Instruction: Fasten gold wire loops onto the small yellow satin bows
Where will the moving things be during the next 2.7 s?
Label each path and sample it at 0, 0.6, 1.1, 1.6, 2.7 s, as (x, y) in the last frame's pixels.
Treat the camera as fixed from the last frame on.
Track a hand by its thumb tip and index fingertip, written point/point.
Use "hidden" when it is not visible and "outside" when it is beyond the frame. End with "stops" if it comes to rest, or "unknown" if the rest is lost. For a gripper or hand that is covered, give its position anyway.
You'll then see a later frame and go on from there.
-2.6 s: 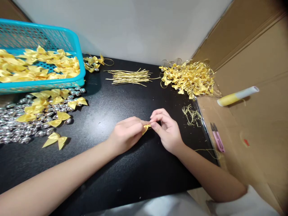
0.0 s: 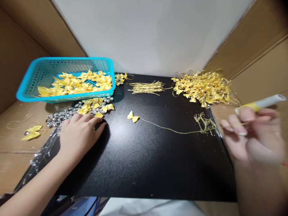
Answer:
small silver bell: hidden hidden hidden (162, 133) (161, 141)
long gold thread with needle: (180, 133) (156, 124) (156, 124) (156, 124) (162, 126)
left hand: (104, 123)/(98, 123) (103, 124)/(98, 125) (113, 126)/(110, 128) (162, 134)/(164, 132) (160, 141)/(163, 141)
right hand: (241, 120)/(249, 116) (163, 138)/(164, 139) (162, 139)/(163, 139) (167, 137)/(166, 137) (162, 141)/(162, 143)

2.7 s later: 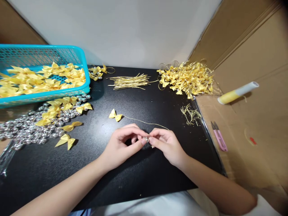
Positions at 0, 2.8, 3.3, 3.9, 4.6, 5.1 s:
small yellow satin bow: (116, 116) (124, 116) (143, 116) (148, 116) (151, 120) (151, 120)
small silver bell: (147, 140) hidden (146, 118) stops
long gold thread with needle: (146, 123) hidden hidden (165, 141) (157, 138) (157, 139)
left hand: (145, 140)/(149, 139) (125, 121)/(121, 114) (141, 118)/(135, 115) (146, 120)/(145, 120) (151, 123)/(144, 124) (151, 123)/(144, 124)

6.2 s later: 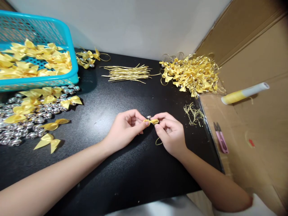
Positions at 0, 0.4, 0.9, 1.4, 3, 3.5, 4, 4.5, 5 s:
small silver bell: (149, 118) (149, 118) (149, 117) (149, 118) (149, 118) (149, 125) (146, 125) (146, 125) (144, 124)
long gold thread with needle: (158, 142) (155, 143) (181, 131) (181, 131) hidden hidden hidden (166, 106) (167, 105)
left hand: (152, 123)/(144, 124) (152, 124)/(144, 125) (149, 124)/(144, 126) (149, 126)/(147, 128) (145, 122)/(147, 125) (146, 123)/(151, 124) (150, 124)/(149, 125) (150, 120)/(151, 119) (147, 122)/(148, 122)
right hand: (156, 125)/(161, 136) (156, 125)/(160, 137) (155, 125)/(156, 136) (152, 126)/(152, 131) unknown

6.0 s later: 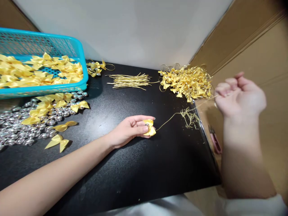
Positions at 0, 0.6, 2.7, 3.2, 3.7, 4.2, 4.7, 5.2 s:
small yellow satin bow: (150, 127) (149, 147) (148, 160) (151, 171) (152, 165) (149, 166) (145, 167) (145, 167)
small silver bell: (148, 126) hidden hidden hidden hidden hidden (145, 171) (145, 171)
long gold thread with needle: (180, 113) (183, 105) hidden (148, 115) (147, 118) stops
left hand: (150, 129)/(153, 121) (149, 151)/(150, 145) (151, 185)/(152, 162) (147, 177)/(146, 177) (152, 175)/(149, 174) (155, 173)/(153, 167) (142, 132)/(140, 127) (122, 91)/(118, 83)
right hand: (237, 81)/(243, 76) (226, 51)/(225, 46) unknown

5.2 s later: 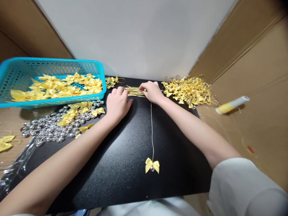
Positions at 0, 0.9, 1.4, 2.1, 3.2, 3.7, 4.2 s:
gold wire loop: hidden (149, 123) (152, 127) (153, 135) (152, 143) (153, 143) (158, 147)
left hand: (132, 99)/(129, 93) (147, 125)/(140, 138) (149, 130)/(151, 131) (151, 138)/(153, 134) (148, 140)/(151, 135) (150, 141)/(150, 143) (148, 160)/(147, 155)
right hand: (143, 91)/(139, 92) (149, 136)/(154, 143) (154, 131)/(157, 133) (155, 136)/(159, 135) (156, 138)/(154, 142) (157, 137)/(155, 143) (160, 142)/(158, 148)

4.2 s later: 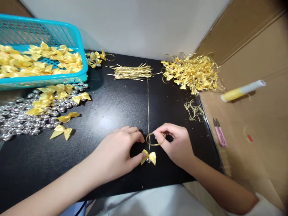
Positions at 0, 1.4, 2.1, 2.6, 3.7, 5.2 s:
small yellow satin bow: (149, 157) (150, 122) (152, 127) (152, 127) (150, 127) (150, 131)
small silver bell: (148, 161) hidden hidden (153, 135) hidden hidden
long gold thread with needle: (148, 112) (147, 95) (150, 96) (150, 97) (153, 99) (153, 99)
gold wire loop: (154, 139) (156, 128) (158, 135) (155, 134) (151, 121) (152, 129)
left hand: (143, 153)/(142, 146) (151, 125)/(147, 121) (155, 131)/(149, 137) (155, 134)/(149, 137) (151, 128)/(146, 133) (152, 134)/(145, 138)
right hand: (156, 134)/(155, 140) (157, 122)/(155, 127) (156, 128)/(155, 132) (156, 128)/(155, 133) (170, 118)/(166, 117) (155, 133)/(154, 135)

